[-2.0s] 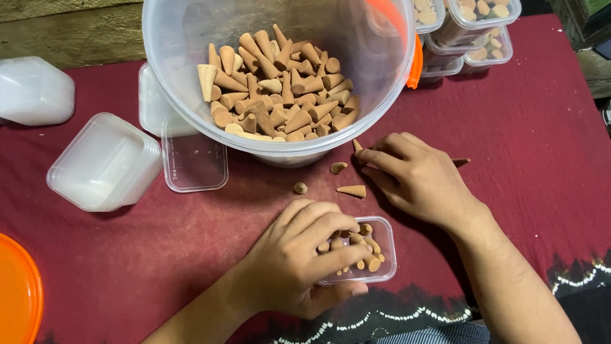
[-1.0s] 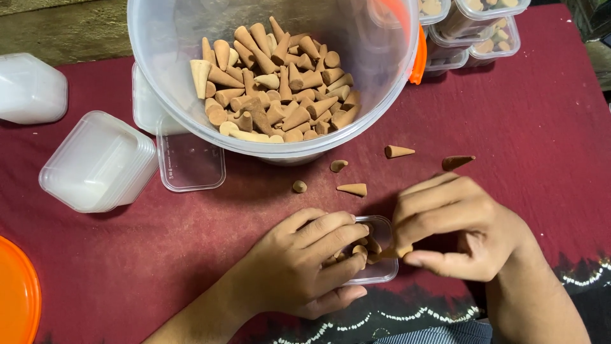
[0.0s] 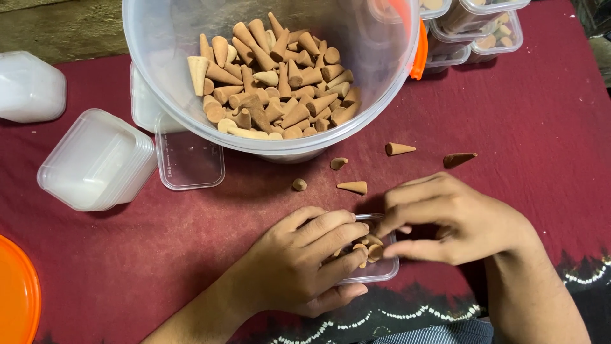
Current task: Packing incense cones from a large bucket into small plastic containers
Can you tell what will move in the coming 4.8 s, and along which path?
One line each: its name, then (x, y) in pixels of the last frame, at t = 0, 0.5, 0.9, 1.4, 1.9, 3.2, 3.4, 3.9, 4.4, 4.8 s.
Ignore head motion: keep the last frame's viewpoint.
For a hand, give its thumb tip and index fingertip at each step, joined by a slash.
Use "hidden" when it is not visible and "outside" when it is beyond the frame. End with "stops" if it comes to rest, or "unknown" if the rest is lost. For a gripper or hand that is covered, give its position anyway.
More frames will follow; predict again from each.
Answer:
small clear plastic container being filled with cones: (356, 248) (356, 249) (357, 248) (356, 247) (351, 247) (344, 261) (347, 261) (344, 264) (344, 262) (354, 255)
brown incense cone: (399, 149) (395, 168) (391, 184) (386, 207) hidden hidden hidden hidden hidden hidden
left hand: (368, 287)/(359, 256) (368, 286)/(364, 255) (369, 282)/(367, 256) (367, 292)/(362, 257) (358, 289)/(345, 256) (343, 249)/(346, 243) (345, 254)/(346, 249) (340, 261)/(349, 251) (341, 264)/(350, 254) (355, 271)/(358, 261)
right hand: (384, 255)/(376, 239) (384, 165)/(386, 146) (396, 153)/(405, 151) (404, 215)/(403, 205) (385, 281)/(376, 277) (380, 280)/(382, 263) (365, 286)/(365, 275) (378, 261)/(377, 265) (386, 266)/(358, 268) (378, 268)/(360, 256)

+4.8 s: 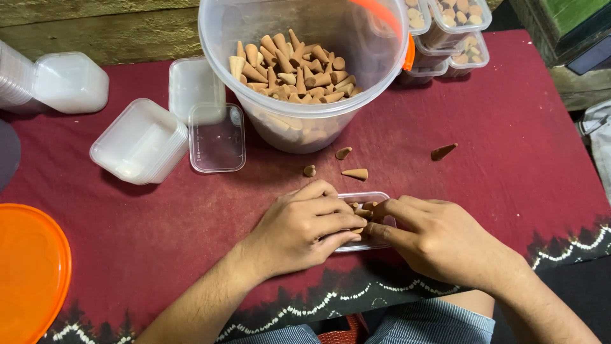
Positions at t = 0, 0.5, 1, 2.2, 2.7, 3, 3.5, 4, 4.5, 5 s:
left hand: (361, 231)/(364, 222) (361, 228)/(360, 222) (358, 228)/(357, 229) (336, 185)/(333, 188) (344, 177)/(354, 168) (347, 176)/(355, 183) (355, 174)/(353, 178) (351, 239)/(373, 222) (350, 238)/(358, 231) (355, 247)/(357, 238)
right hand: (379, 236)/(364, 226) (384, 235)/(371, 225) (384, 237)/(372, 225) (347, 272)/(359, 233) (358, 256)/(367, 236) (364, 256)/(367, 240) (368, 255)/(369, 243) (369, 251)/(367, 239) stops

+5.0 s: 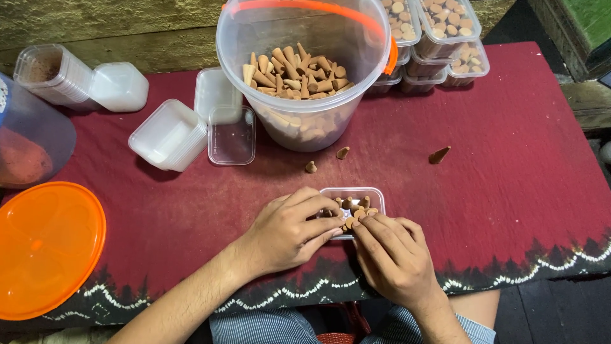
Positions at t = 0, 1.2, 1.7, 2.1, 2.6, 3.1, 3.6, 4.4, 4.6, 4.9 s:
brown incense cone: (310, 167) (310, 167) (310, 167) (310, 167) (310, 167) (312, 168) (319, 199) hidden hidden hidden
left hand: (342, 230)/(345, 222) (315, 193)/(314, 184) (349, 246)/(349, 211) (344, 248)/(347, 209) (328, 229)/(340, 196) (310, 168)/(305, 153) (317, 205)/(327, 192) (329, 216)/(326, 225) (333, 227)/(335, 221) (334, 229)/(331, 227)
right hand: (355, 235)/(353, 224) (356, 239)/(346, 222) (354, 244)/(346, 226) (351, 244)/(346, 225) (350, 250)/(338, 230) (350, 244)/(342, 229) (355, 243)/(345, 228) stops

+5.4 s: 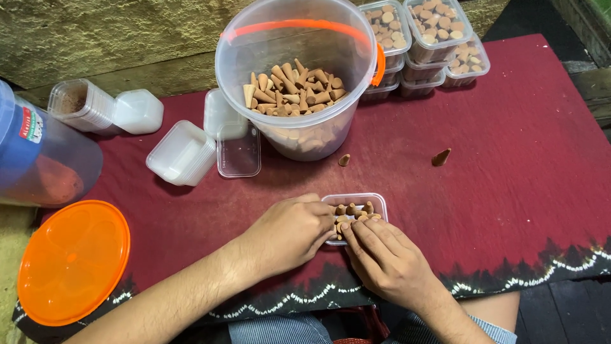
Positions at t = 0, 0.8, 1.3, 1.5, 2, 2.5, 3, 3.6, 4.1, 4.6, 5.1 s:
small clear plastic container being filled with cones: (354, 219) (352, 217) (351, 219) (352, 218) (354, 220) (351, 218) (351, 218) (347, 214) stops
brown incense cone: (344, 160) (344, 160) (344, 160) (344, 160) (346, 175) (349, 196) (364, 217) (368, 218) (368, 218) (368, 218) hidden
left hand: (335, 233)/(324, 234) (344, 265)/(338, 230) (308, 217)/(307, 193) (311, 198)/(313, 182) (335, 168)/(350, 161) (341, 202)/(345, 192) (357, 222)/(355, 212) (351, 244)/(338, 208) (344, 234)/(340, 207) (345, 234)/(351, 212) (346, 242)/(353, 221)
right hand: (356, 246)/(343, 226) (354, 247)/(343, 227) (357, 245)/(343, 226) (356, 244)/(345, 227) (357, 245)/(346, 229) (403, 226)/(406, 208) (371, 227)/(374, 211) (387, 266)/(374, 254) (350, 244)/(355, 220) (351, 246)/(366, 220) (365, 230)/(367, 217)

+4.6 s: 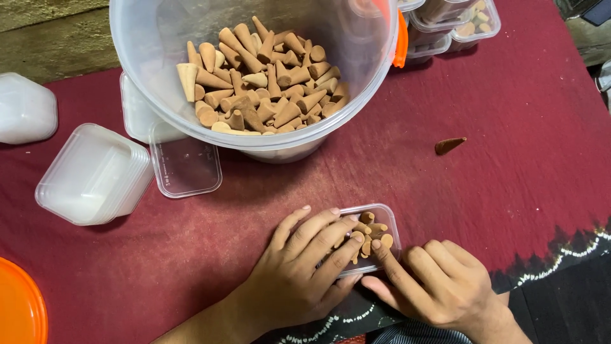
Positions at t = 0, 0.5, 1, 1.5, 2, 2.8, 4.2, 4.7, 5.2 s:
left hand: (358, 271)/(360, 237) (365, 288)/(365, 251) (359, 287)/(354, 257) (353, 279)/(349, 251) (349, 274)/(348, 251) (356, 276)/(352, 242) (361, 258)/(350, 241) (358, 262)/(354, 237) (368, 271)/(363, 242)
right hand: (361, 275)/(379, 243) (378, 255)/(379, 239) (361, 265)/(367, 247) (366, 254)/(364, 244) (363, 251)/(362, 250) (392, 271)/(385, 254) (370, 256)/(363, 238) (371, 260)/(374, 248) (413, 260)/(411, 229)

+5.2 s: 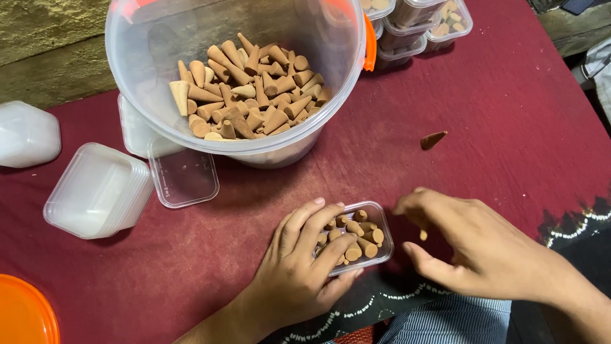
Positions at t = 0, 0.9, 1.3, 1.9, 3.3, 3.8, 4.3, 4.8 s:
left hand: (360, 263)/(354, 237) (369, 278)/(355, 229) (367, 277)/(355, 227) (368, 280)/(354, 229) (254, 183)/(243, 170) (266, 185)/(251, 169) stops
right hand: (403, 250)/(399, 221) (373, 241)/(365, 223) (367, 237)/(363, 223) (376, 239)/(366, 220) (237, 144)/(215, 101) (244, 162)/(190, 112) (235, 164)/(183, 119) (232, 163)/(200, 133)

